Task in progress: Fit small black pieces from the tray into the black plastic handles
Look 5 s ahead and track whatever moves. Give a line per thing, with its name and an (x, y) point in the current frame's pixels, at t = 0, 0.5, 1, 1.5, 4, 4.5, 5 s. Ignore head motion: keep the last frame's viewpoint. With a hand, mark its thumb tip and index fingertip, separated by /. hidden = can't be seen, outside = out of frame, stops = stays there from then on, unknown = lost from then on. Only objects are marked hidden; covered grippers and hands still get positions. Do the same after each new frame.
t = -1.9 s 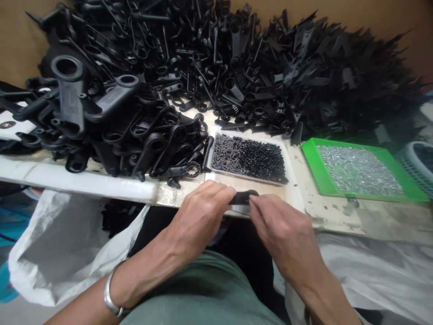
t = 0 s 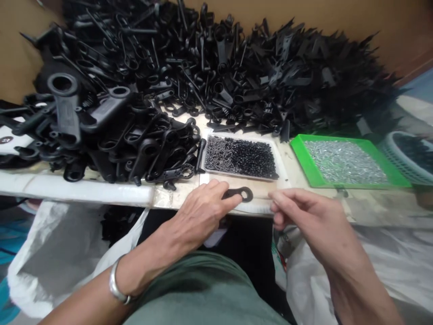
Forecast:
black plastic handle: (232, 194) (248, 203) (297, 188) (281, 160) stops
light blue round basket of black pieces: (413, 157) (413, 157) (413, 157) (413, 157) outside outside outside
left hand: (223, 201)/(239, 201) (232, 215)/(258, 207) (257, 227)/(275, 208) (211, 214)/(233, 205) unknown
right hand: (269, 194)/(268, 206) (271, 197)/(260, 191) (317, 174)/(307, 161) (291, 144)/(279, 147) outside outside outside

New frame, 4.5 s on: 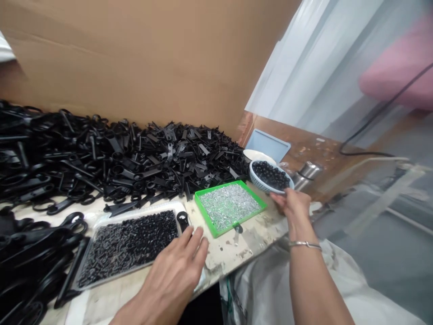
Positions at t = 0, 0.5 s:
light blue round basket of black pieces: (271, 178) (252, 151)
left hand: (187, 259)/(207, 240) (200, 238)/(214, 235)
right hand: (285, 182)/(283, 184) (264, 154)/(262, 156)

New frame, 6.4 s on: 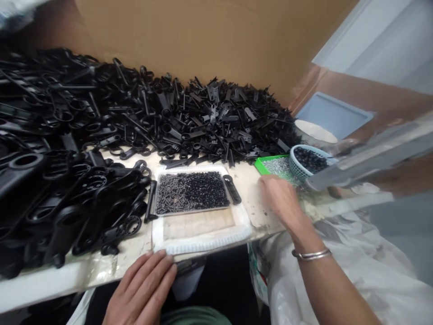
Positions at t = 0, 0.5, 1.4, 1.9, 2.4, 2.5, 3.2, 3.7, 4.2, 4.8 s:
black plastic handle: (232, 190) (232, 190) (247, 188) stops
black plastic handle: (150, 201) (150, 201) (150, 201) (150, 201) (150, 201) (150, 201) (166, 190) (213, 225) (185, 232) (184, 231)
black plastic handle: (122, 233) (122, 233) (122, 233) (122, 233) (128, 232) (126, 233) (145, 237) (168, 222) (160, 216) (159, 217)
clear tray of small black pieces: (191, 192) (191, 192) (191, 192) (193, 192) (190, 179) stops
left hand: (156, 287)/(176, 269) (150, 289)/(173, 272) (82, 263)/(100, 247) (86, 263)/(102, 251) (89, 254)/(98, 249) (87, 254)/(96, 248) (115, 264)/(133, 249) (156, 231)/(165, 225) (151, 232)/(161, 217) (173, 255)/(180, 242)
right hand: (265, 181)/(262, 187) (272, 175)/(271, 170) (243, 197)/(238, 185) (190, 216)/(186, 216) (188, 200)/(183, 198) (186, 205)/(179, 197) (171, 202)/(174, 190) (211, 251)/(218, 233) (179, 271)/(179, 244) (205, 236)/(201, 226)

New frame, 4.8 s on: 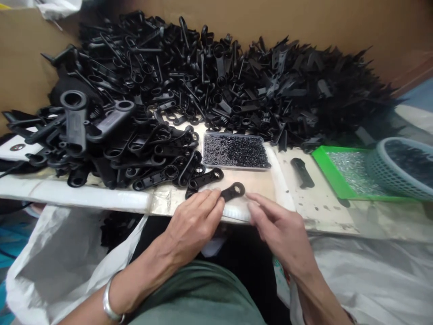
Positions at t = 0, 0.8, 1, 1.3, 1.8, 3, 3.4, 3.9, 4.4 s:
left hand: (220, 209)/(226, 202) (216, 204)/(223, 198) (217, 205)/(223, 199) (217, 202)/(223, 199) (212, 204)/(225, 196) (215, 147)/(215, 154) (217, 150)/(216, 157) (216, 149)/(216, 154) (212, 141)/(214, 147)
right hand: (250, 205)/(243, 196) (244, 197)/(248, 206) (244, 197)/(248, 208) (243, 197)/(246, 210) (253, 159)/(248, 158) (261, 150)/(259, 156) (264, 158)/(260, 162) (261, 162)/(257, 166) (261, 163)/(257, 168)

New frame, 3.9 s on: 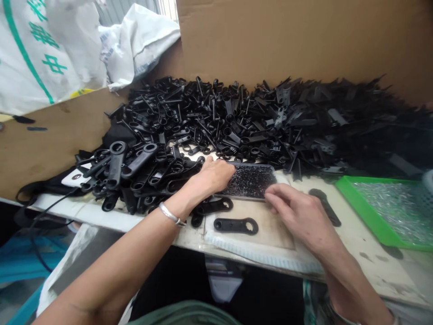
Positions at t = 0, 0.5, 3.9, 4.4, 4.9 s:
left hand: (225, 179)/(225, 183) (220, 171)/(223, 177) unknown

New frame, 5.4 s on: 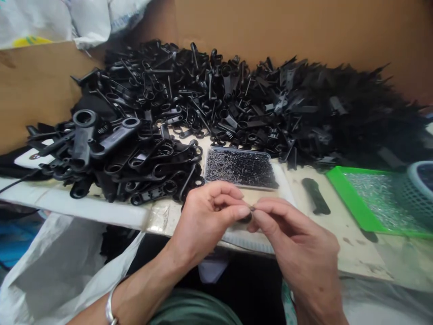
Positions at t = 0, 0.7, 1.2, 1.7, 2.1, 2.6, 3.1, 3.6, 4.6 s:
black plastic handle: (237, 217) (234, 215) (232, 214) (231, 217) (229, 217) (228, 216) (228, 217) (227, 216) (222, 214)
left hand: (254, 209)/(245, 198) (248, 212)/(245, 208) (226, 220)/(235, 210) (216, 221)/(233, 217) (218, 220)/(229, 220) (217, 218)/(229, 223) (220, 218)/(233, 221) (217, 217)/(228, 224) (209, 207)/(224, 210)
right hand: (256, 212)/(253, 213) (252, 217)/(246, 211) (276, 219)/(275, 217) (254, 229)/(251, 229) (245, 226)/(241, 226) (241, 226)/(239, 232) (242, 219)/(242, 231) (242, 217)/(242, 229) (231, 195)/(233, 207)

